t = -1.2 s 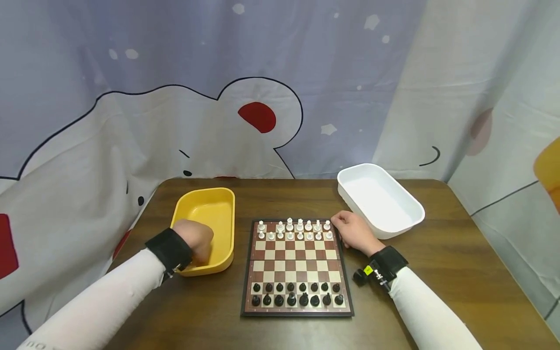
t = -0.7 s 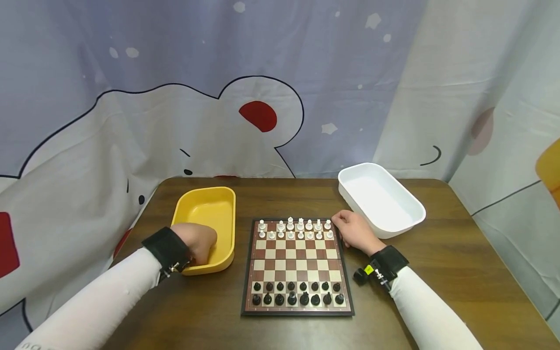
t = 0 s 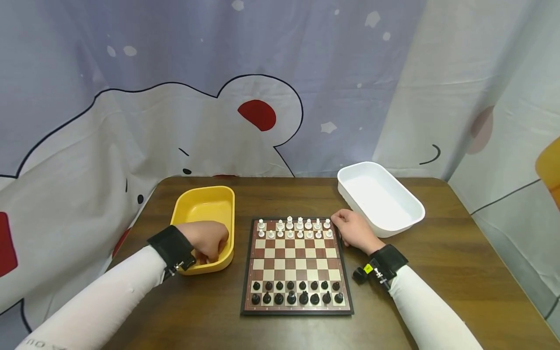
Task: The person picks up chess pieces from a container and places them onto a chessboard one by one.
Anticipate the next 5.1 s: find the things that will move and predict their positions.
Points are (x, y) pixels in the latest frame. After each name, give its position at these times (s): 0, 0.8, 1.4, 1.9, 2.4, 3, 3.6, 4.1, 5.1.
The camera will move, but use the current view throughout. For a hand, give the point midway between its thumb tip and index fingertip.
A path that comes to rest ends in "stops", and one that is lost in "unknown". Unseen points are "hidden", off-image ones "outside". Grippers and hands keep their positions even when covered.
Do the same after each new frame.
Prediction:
white chess knight: hidden hidden (229, 211) (247, 205) (265, 214) (270, 221) (271, 225) (271, 225) hidden
left hand: (214, 257) (216, 242) (230, 213) (247, 206) (264, 213) (268, 219) (271, 222) (269, 224) unknown

